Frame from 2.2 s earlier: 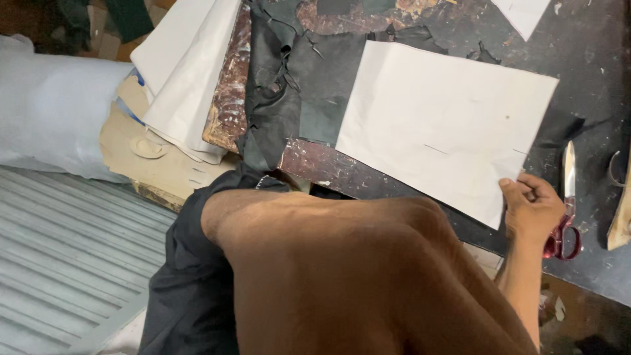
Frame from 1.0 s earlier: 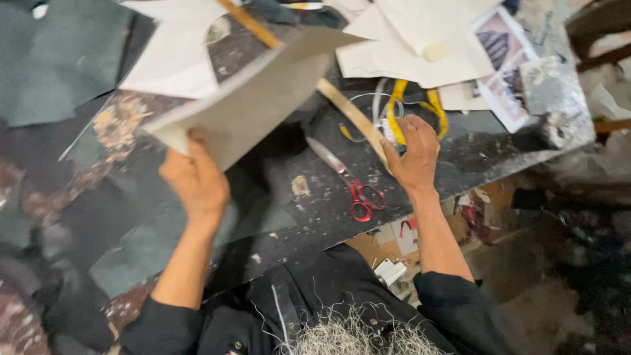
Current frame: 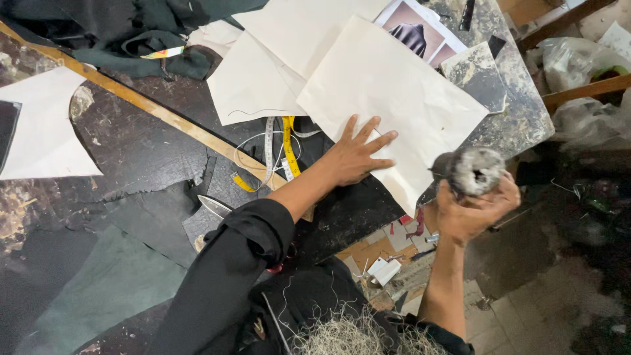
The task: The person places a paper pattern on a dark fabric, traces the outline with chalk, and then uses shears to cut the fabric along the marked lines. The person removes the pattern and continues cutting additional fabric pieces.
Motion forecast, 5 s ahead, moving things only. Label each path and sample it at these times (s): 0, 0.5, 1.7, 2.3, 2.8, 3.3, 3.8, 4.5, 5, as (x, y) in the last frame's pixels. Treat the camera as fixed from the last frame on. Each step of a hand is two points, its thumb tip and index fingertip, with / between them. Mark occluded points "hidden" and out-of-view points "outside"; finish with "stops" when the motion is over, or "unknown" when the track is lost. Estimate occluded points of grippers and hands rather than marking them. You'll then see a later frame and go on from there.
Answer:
white rectangular paper pattern: (389, 108) (368, 149) stops
dark cylindrical metal weight: (471, 171) (392, 163) stops
red-handled shears: (225, 214) (225, 214) (248, 238) (238, 290) (262, 316) (264, 312) (209, 319) (208, 310) (209, 301)
left hand: (366, 172)/(393, 163) (156, 228)/(154, 213) (89, 346)/(51, 319) (94, 344)/(54, 318) (94, 348)/(50, 324) (114, 344)/(72, 320) (117, 336)/(78, 313) stops
right hand: (444, 178)/(501, 179) (408, 208)/(457, 199) (262, 266)/(271, 250) (256, 308)/(267, 314) (277, 322)/(294, 329) (284, 331)/(305, 332) (228, 342)/(255, 331) (230, 330)/(254, 330) (230, 320)/(249, 323)

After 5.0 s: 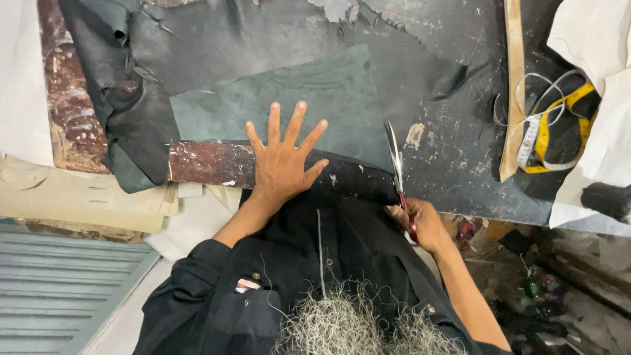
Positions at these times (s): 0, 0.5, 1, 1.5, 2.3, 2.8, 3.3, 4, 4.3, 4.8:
red-handled shears: (399, 185) (398, 169) (395, 138) (393, 114) (441, 47) (439, 8) (437, 4) (388, 18) (382, 22) (362, 35)
left hand: (326, 161)/(325, 121) (327, 160)/(324, 119) (328, 158)/(325, 115) (329, 155)/(326, 112) (336, 148)/(331, 104) (342, 146)/(342, 101) (342, 145)/(340, 101) (340, 148)/(336, 107) (340, 149)/(334, 111) (341, 151)/(334, 113)
right hand: (391, 208)/(397, 219) (390, 190)/(397, 207) (386, 161)/(394, 179) (383, 137)/(390, 158) (463, 58)/(476, 68) (470, 11)/(491, 8) (461, 22)/(488, 3) (420, 37)/(433, 17) (415, 44)/(429, 16) (389, 56)/(407, 36)

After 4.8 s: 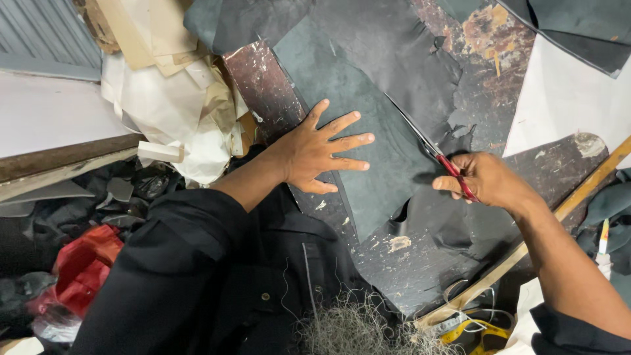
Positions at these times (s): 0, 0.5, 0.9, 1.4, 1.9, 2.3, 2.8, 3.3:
red-handled shears: (437, 154) (419, 131) (403, 113) (387, 92) (371, 72) (363, 59) (350, 170) (254, 136)
left hand: (332, 192)/(365, 167) (331, 189)/(363, 165) (331, 188)/(363, 164) (332, 187)/(364, 162) (332, 188)/(364, 162) (331, 185)/(364, 160) (310, 147)/(330, 123) (226, 60)/(234, 31)
right hand: (434, 186)/(454, 190) (416, 166)/(438, 171) (400, 146)/(423, 152) (387, 125)/(411, 131) (371, 106)/(397, 110) (362, 97)/(395, 98) (339, 199)/(339, 217) (240, 148)/(224, 163)

